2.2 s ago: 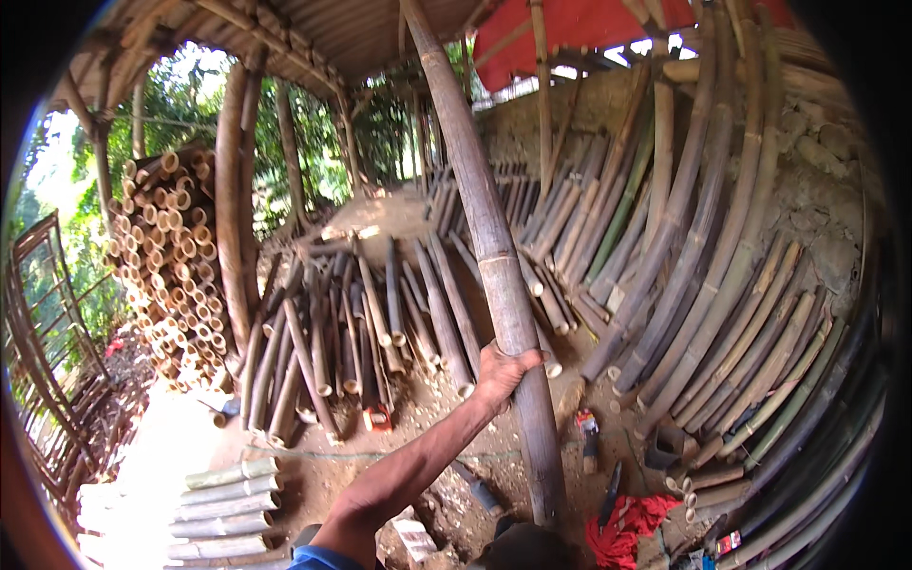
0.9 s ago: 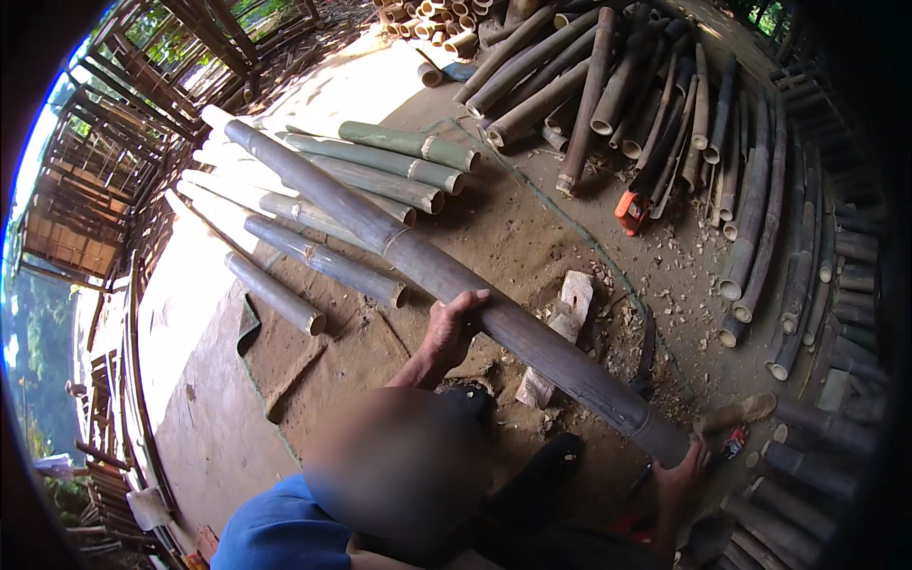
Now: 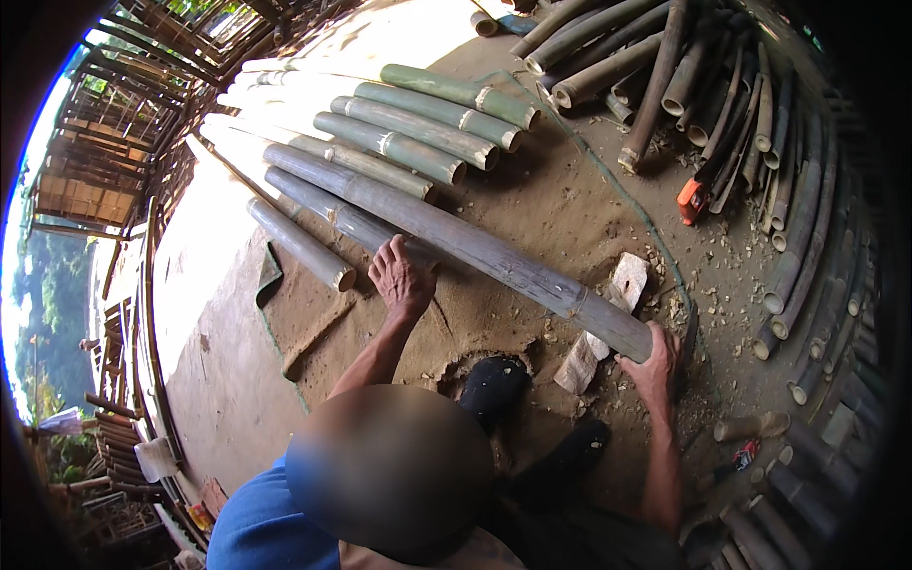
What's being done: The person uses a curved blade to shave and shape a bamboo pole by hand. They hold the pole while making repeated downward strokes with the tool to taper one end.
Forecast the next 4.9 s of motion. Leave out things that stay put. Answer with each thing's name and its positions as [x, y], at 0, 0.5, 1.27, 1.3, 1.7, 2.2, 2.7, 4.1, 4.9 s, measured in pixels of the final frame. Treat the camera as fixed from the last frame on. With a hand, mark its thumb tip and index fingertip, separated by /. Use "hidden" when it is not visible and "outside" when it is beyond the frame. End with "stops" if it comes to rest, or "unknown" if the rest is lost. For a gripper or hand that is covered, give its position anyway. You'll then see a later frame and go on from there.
long gray-brown bamboo pole: [449, 235] [484, 245] [448, 255] [451, 256] [456, 258] [447, 254] [446, 254] [458, 257] [459, 257]
curved knife with black-wrapped handle: [690, 339] [690, 339] [690, 339] [690, 339] [679, 367] [681, 393] [633, 353] stops
pale notched wooden block: [604, 322] [604, 322] [584, 354] stops
left hand: [436, 267]/[398, 240] [533, 312]/[567, 266] [521, 300]/[530, 286] [520, 302]/[531, 288] [514, 327]/[550, 290] [495, 318]/[521, 282] [498, 316]/[514, 290] [528, 299]/[532, 289] [533, 301]/[541, 283]
right hand: [622, 359]/[649, 321] [645, 364]/[662, 360] [549, 391]/[583, 385] [550, 392]/[581, 385] [658, 397]/[680, 393] [664, 411]/[664, 398] [625, 391]/[643, 385] [640, 392]/[651, 383] [639, 396]/[655, 386]

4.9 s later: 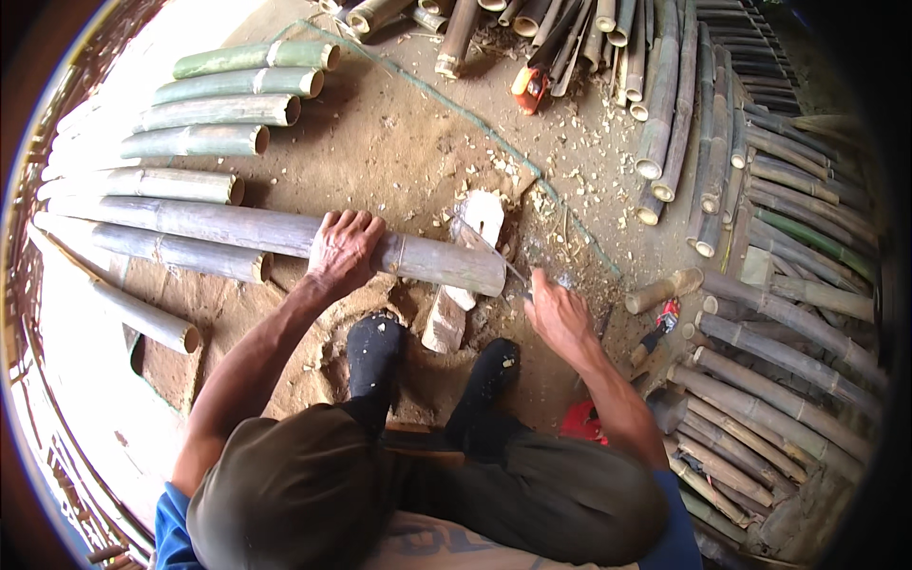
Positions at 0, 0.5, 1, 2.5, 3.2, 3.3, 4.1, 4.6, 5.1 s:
curved knife with black-wrapped handle: [502, 261] [501, 254] [494, 248] [487, 250] [520, 260] [510, 254] [512, 254] [516, 243] [506, 276]
left hand: [376, 246]/[377, 225] [349, 272]/[355, 244] [353, 249]/[358, 231] [348, 272]/[357, 246] [363, 246]/[368, 231] [354, 248]/[358, 230] [341, 267]/[348, 244] [352, 249]/[355, 235] [356, 245]/[355, 232]
right hand: [529, 300]/[541, 285] [520, 304]/[537, 288] [510, 300]/[530, 287] [520, 301]/[531, 285] [546, 293]/[552, 281] [536, 295]/[544, 283] [533, 284]/[543, 276] [529, 295]/[547, 280] [508, 299]/[532, 283]

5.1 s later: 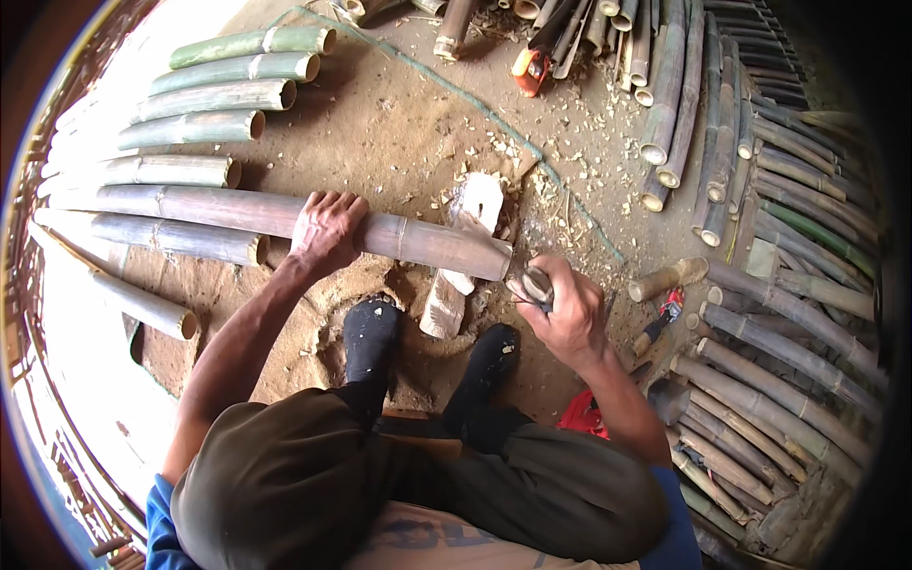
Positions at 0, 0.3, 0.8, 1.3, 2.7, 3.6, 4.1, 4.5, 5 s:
curved knife with black-wrapped handle: [510, 259] [488, 231] [487, 232] [516, 237] [507, 243] [500, 236] [489, 218] [497, 217] [515, 225]
left hand: [358, 226]/[357, 213] [358, 230]/[359, 215] [360, 225]/[359, 211] [342, 254]/[357, 220] [358, 222]/[359, 209] [350, 236]/[365, 198] [341, 244]/[351, 217] [348, 231]/[354, 213] [360, 222]/[355, 208]
right hand: [512, 283]/[537, 267] [512, 278]/[534, 263] [513, 267]/[533, 250] [535, 283]/[549, 264] [533, 283]/[550, 273] [529, 283]/[544, 267] [518, 277]/[538, 258] [524, 278]/[542, 259] [529, 285]/[550, 269]

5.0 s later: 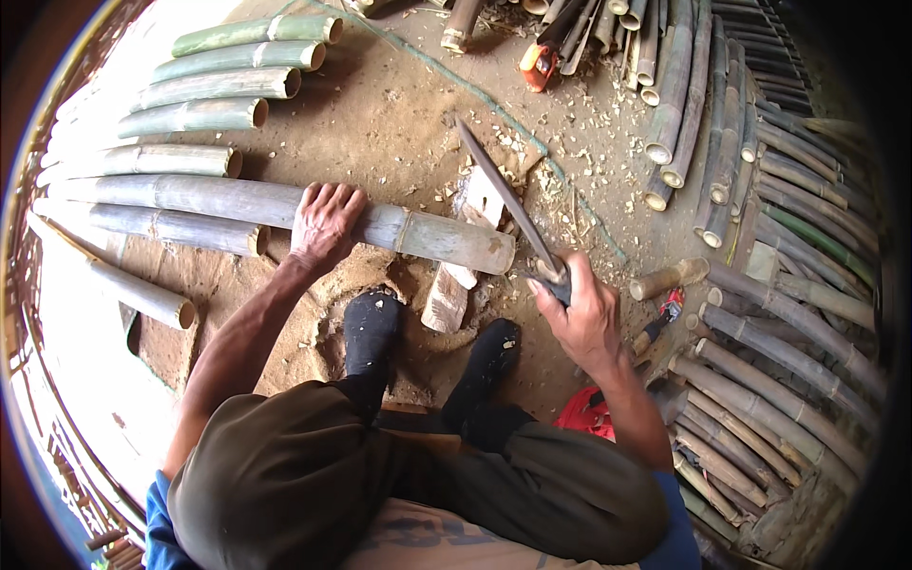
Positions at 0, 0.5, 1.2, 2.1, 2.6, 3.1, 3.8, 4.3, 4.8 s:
long gray-brown bamboo pole: [274, 205] [271, 202] [274, 205] [276, 204] [267, 203] [363, 222] [379, 223] stops
curved knife with black-wrapped handle: [523, 221] [523, 248] [508, 211] [522, 214] [543, 232] [628, 280] [580, 301] [551, 280] [593, 297]
left hand: [364, 213]/[359, 199] [345, 244]/[355, 213] [347, 224]/[356, 205] [363, 213]/[359, 195] [326, 236]/[342, 178] [335, 211]/[337, 194] [323, 216]/[326, 198] [323, 211]/[327, 200] [324, 209]/[327, 199]
right hand: [535, 282]/[557, 266] [536, 287]/[552, 275] [534, 271]/[553, 258] [537, 285]/[561, 267] [549, 294]/[567, 274] [590, 318]/[595, 310] [557, 311]/[544, 316] [544, 302]/[534, 307] [573, 302]/[561, 306]

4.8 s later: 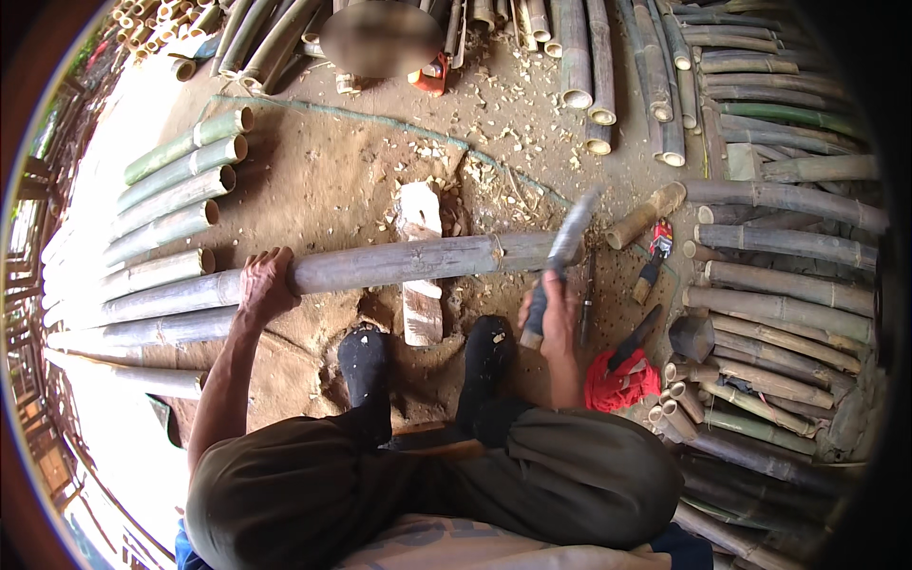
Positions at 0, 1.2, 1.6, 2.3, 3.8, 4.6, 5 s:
long gray-brown bamboo pole: [335, 271] [331, 267] [328, 269] [329, 270] [331, 268] [410, 261] [447, 252]
curved knife with black-wrapped handle: [557, 262] [584, 261] [581, 261] [545, 262] [417, 291] [623, 281] [612, 272]
left hand: [290, 274]/[288, 265] [290, 285]/[287, 262] [286, 293]/[285, 267] [286, 292]/[284, 265] [287, 290]/[286, 265] [268, 308]/[273, 265] [343, 265]/[342, 245]
right hand: [539, 274]/[531, 283] [557, 269]/[544, 279] [565, 270]/[552, 280] [535, 271]/[523, 284] [429, 320]/[426, 322] [609, 296]/[595, 303] [596, 288]/[584, 294]

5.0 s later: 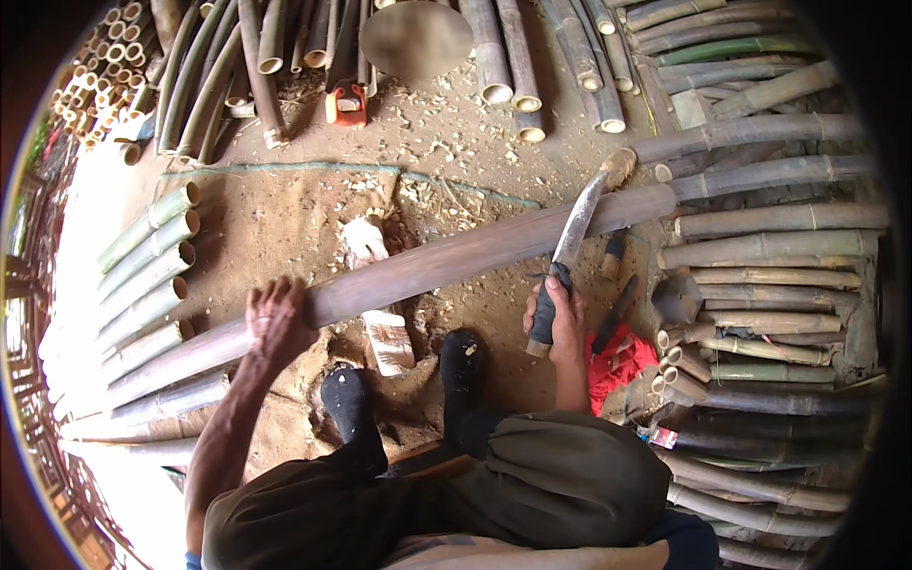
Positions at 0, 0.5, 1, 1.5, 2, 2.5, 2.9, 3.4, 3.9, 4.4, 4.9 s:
long gray-brown bamboo pole: [399, 278] [378, 291] [395, 277] [404, 266] [366, 278] [327, 230] [346, 274] [373, 251] stops
curved knife with black-wrapped handle: [563, 258] [518, 271] [500, 266] [464, 273] [477, 268] [458, 262] [459, 272] [465, 258] [451, 244] [477, 229] [439, 243]
left hand: [304, 314]/[299, 296] [301, 355]/[293, 305] [277, 340]/[272, 320] [323, 341]/[305, 323] [289, 339]/[279, 323] [270, 265]/[264, 246] [310, 312]/[302, 286] [269, 318]/[260, 288] [256, 314]/[247, 293] [261, 320]/[254, 302] [258, 319]/[252, 303]
right hand: [550, 279]/[541, 288] [508, 292]/[503, 301] [488, 296]/[483, 300] [457, 306]/[456, 312] [471, 295]/[467, 303] [454, 290]/[453, 293] [458, 297]/[457, 302] [456, 287]/[455, 284] [449, 261]/[445, 262] [472, 241]/[467, 249] [434, 259]/[431, 262]

